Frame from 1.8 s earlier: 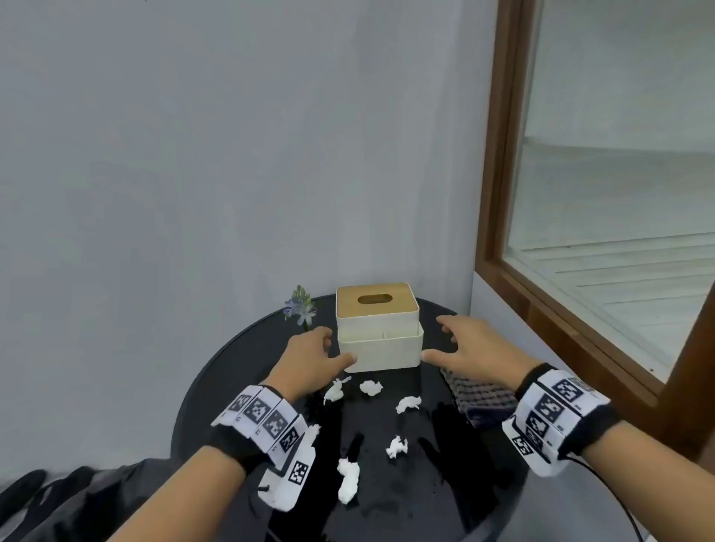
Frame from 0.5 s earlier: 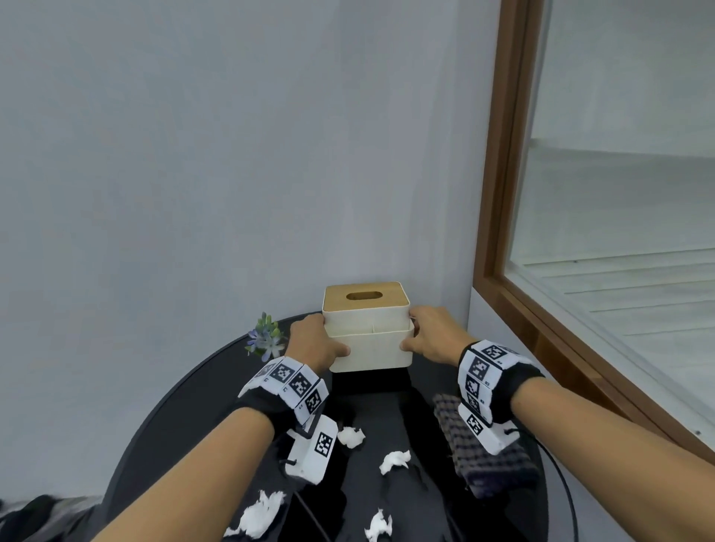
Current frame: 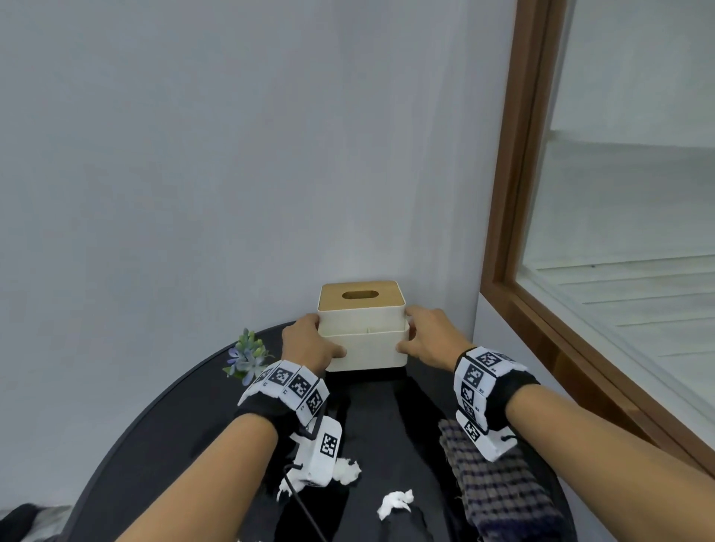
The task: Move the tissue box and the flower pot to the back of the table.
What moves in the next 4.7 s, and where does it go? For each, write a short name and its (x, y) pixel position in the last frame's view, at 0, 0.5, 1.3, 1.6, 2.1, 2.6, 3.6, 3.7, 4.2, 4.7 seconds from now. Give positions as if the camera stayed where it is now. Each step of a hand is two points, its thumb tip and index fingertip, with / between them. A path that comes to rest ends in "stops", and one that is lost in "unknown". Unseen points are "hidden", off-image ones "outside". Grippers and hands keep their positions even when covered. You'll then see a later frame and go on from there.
small gray pot with blue flowers: (249, 364) (249, 364) (249, 364) (249, 364) (249, 364) (258, 389) (285, 331) (287, 328) stops
left hand: (344, 351)/(326, 328) (345, 360)/(320, 331) (351, 386)/(319, 346) (299, 442)/(263, 394) (280, 437)/(241, 390) (285, 428)/(262, 400) (304, 364)/(283, 345) (306, 361)/(286, 344) (308, 356)/(289, 340) (306, 360)/(281, 344)
right hand: (399, 346)/(403, 326) (392, 358)/(399, 325) (376, 383)/(392, 346) (343, 432)/(365, 377) (331, 448)/(357, 396) (331, 442)/(359, 396) (327, 418)/(344, 383) (327, 422)/(345, 386) (330, 426)/(348, 386) (332, 429)/(348, 389)

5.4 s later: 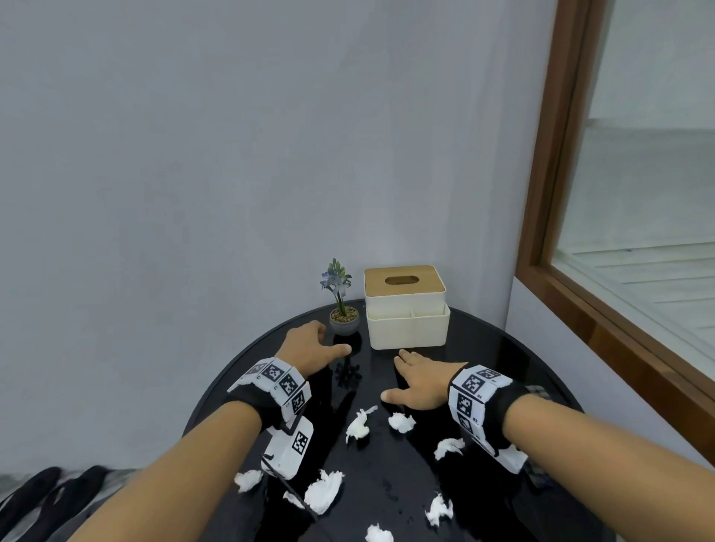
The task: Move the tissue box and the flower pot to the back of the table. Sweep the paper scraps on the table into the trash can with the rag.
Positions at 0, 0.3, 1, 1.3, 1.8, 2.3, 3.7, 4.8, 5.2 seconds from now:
gray checkered rag: (541, 460) (541, 460) (541, 460) (541, 460) (528, 426) (490, 428) (431, 438) (382, 460) (413, 429)
round crumpled white paper scrap: (401, 422) (401, 422) (401, 422) (401, 422) (401, 422) (401, 422) (397, 422) (399, 458) (399, 473)
left hand: (349, 346)/(321, 329) (348, 348)/(321, 320) outside/(327, 479) outside/(347, 538) outside outside outside outside outside
right hand: (383, 394)/(399, 357) (389, 371)/(405, 346) outside/(497, 461) (512, 534)/(520, 453) (507, 457)/(527, 411) (498, 448)/(491, 433) (426, 461)/(436, 407) (394, 458)/(400, 459) (416, 416)/(416, 424)

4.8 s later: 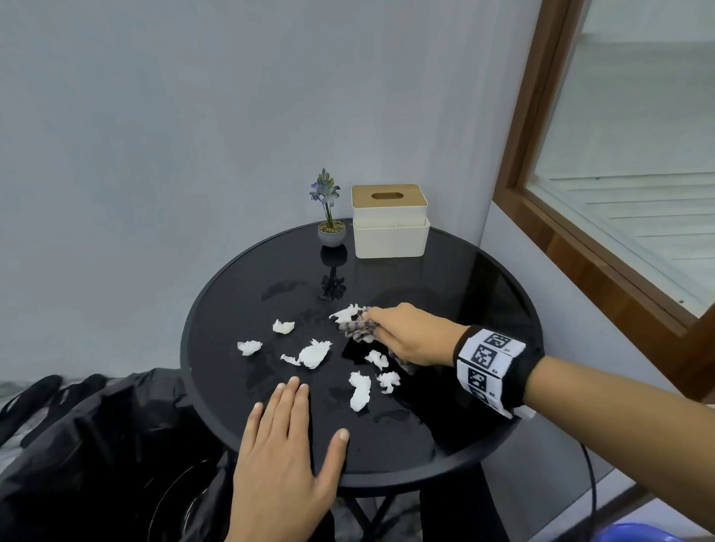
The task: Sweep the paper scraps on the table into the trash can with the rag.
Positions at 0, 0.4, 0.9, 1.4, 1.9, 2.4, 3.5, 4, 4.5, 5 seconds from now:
gray checkered rag: (364, 329) (391, 306) (339, 303) (357, 331) (293, 301) (294, 337) (381, 339) (319, 346) (347, 347) (334, 364)
small crumpled white paper scrap: (284, 326) (284, 326) (284, 326) (284, 326) (284, 326) (303, 351) (329, 357) (303, 352) (288, 354) (288, 354)
large crumpled white paper scrap: (314, 353) (314, 353) (314, 353) (314, 353) (314, 353) (334, 363) (354, 369) (320, 372) hidden hidden
twisted white paper scrap with tail: (345, 314) (345, 315) (340, 316) (345, 350) (345, 351) (358, 348) hidden hidden hidden hidden
round crumpled white paper scrap: (378, 334) (378, 344) (378, 344) (371, 362) (366, 357) hidden hidden hidden hidden hidden
curved crumpled white paper scrap: (377, 359) (377, 359) (377, 359) (371, 374) (369, 376) (369, 376) hidden hidden hidden hidden
long crumpled white paper scrap: (360, 391) (360, 391) (360, 391) (360, 391) (360, 391) (360, 391) (360, 391) (320, 409) (306, 416) (310, 417)
left hand: (342, 439)/(308, 403) (345, 440)/(310, 402) (339, 440)/(306, 402) (342, 443)/(307, 402) (343, 437)/(308, 406) (325, 441)/(291, 398) (303, 410)/(273, 367) (296, 413)/(273, 368) (265, 417)/(244, 376) (262, 420)/(245, 380)
right hand: (375, 328)/(379, 331) (394, 296)/(394, 304) (347, 300)/(356, 306) (353, 322)/(368, 328) (299, 299)/(303, 304) (299, 331)/(292, 335) (387, 337)/(400, 346) (328, 339)/(342, 355) (353, 342)/(369, 347) (352, 389)/(357, 360)

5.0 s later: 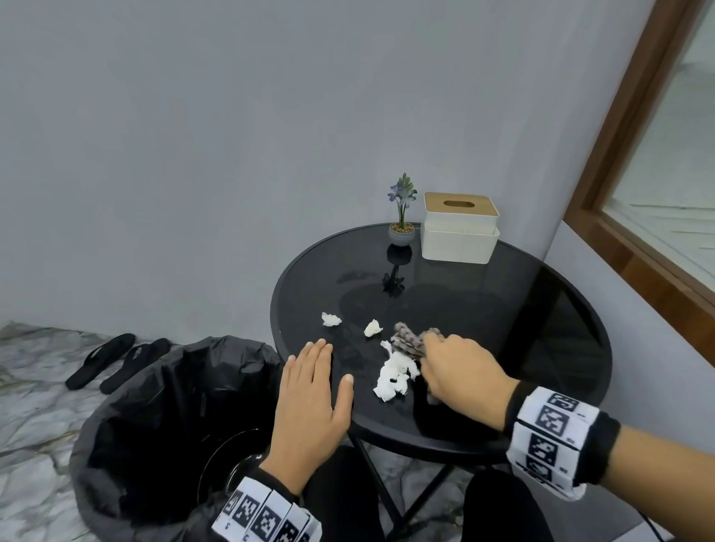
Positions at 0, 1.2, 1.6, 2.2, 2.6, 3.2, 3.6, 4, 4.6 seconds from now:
gray checkered rag: (413, 342) (339, 309) (356, 320) (381, 331) (368, 335) (352, 339) (323, 322) (272, 297) (247, 289)
small crumpled white paper scrap: (331, 320) (326, 320) (333, 336) (338, 338) (336, 338) hidden hidden hidden hidden
small crumpled white paper scrap: (373, 327) (373, 327) (326, 347) (330, 349) (328, 351) hidden hidden hidden hidden
long crumpled white paper scrap: (385, 386) (334, 374) (334, 374) (339, 375) (338, 375) (327, 376) (294, 359) hidden hidden
left hand: (349, 379)/(331, 345) (310, 354)/(300, 324) (310, 354)/(300, 324) (310, 361)/(298, 330) (304, 367)/(292, 335) (297, 376)/(287, 341) (274, 375)/(266, 341) (234, 364)/(224, 338) (220, 361)/(209, 341)
right hand: (425, 367)/(430, 344) (349, 303)/(345, 301) (358, 311)/(359, 317) (386, 340)/(394, 335) (379, 347)/(386, 347) (346, 356)/(364, 340) (320, 351)/(345, 324) (270, 325)/(290, 310) (258, 266)/(264, 287)

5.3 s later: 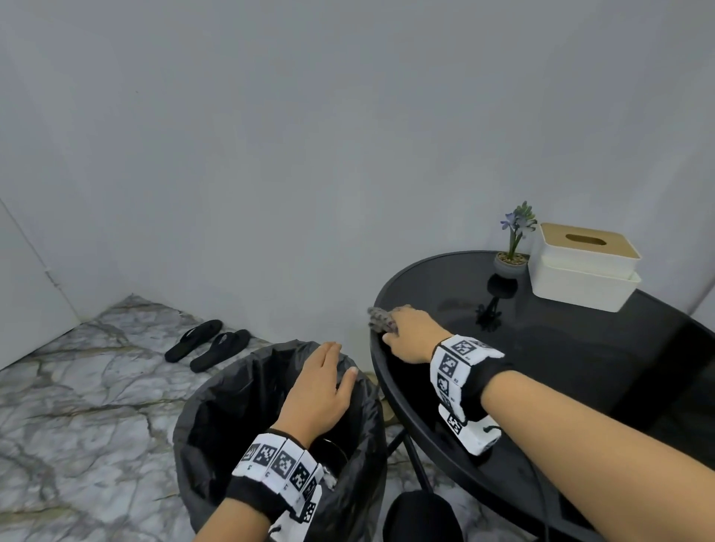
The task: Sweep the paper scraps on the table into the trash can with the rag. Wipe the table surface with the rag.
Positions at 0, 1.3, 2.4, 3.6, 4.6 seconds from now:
gray checkered rag: (382, 321) (417, 347) (509, 319) (355, 325) (417, 314)
left hand: (354, 367)/(338, 339) (400, 354)/(395, 323) (415, 361)/(401, 327) (315, 380)/(300, 356) (410, 347)/(395, 318)
right hand: (386, 333)/(395, 314) (427, 370)/(428, 336) (521, 334)/(520, 342) (362, 305)/(371, 317) (425, 329)/(427, 304)

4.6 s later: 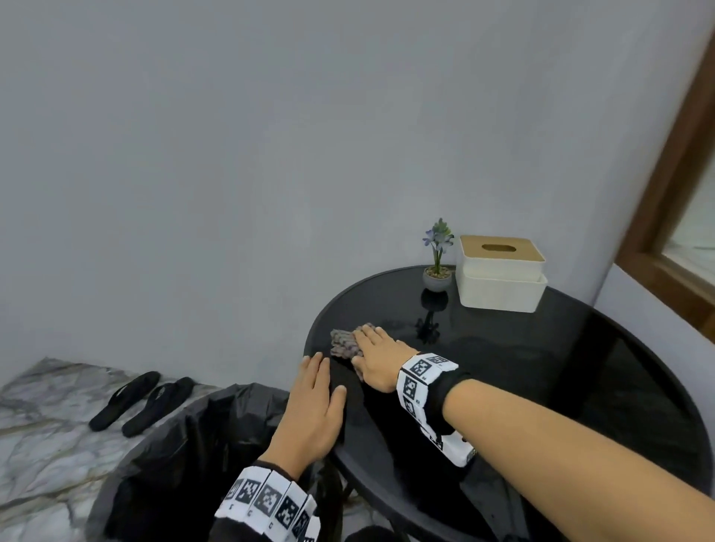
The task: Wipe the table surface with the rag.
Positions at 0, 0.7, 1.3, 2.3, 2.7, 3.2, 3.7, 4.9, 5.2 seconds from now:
gray checkered rag: (349, 343) (503, 351) (489, 368) (556, 398) (583, 391) (449, 460) (441, 474) (614, 392) (621, 394)
left hand: (340, 382)/(325, 352) (389, 391)/(375, 358) (434, 418)/(415, 373) (428, 413)/(409, 373) (432, 414)/(415, 375) (419, 399)/(410, 370) (419, 401)/(411, 374) (434, 415)/(418, 385) (433, 416)/(417, 383)
right hand: (356, 359)/(358, 331) (510, 368)/(520, 342) (503, 388)/(501, 356) (575, 420)/(566, 381) (590, 413)/(599, 388) (464, 492)/(449, 440) (454, 525)/(449, 479) (626, 406)/(625, 378) (620, 406)/(637, 379)

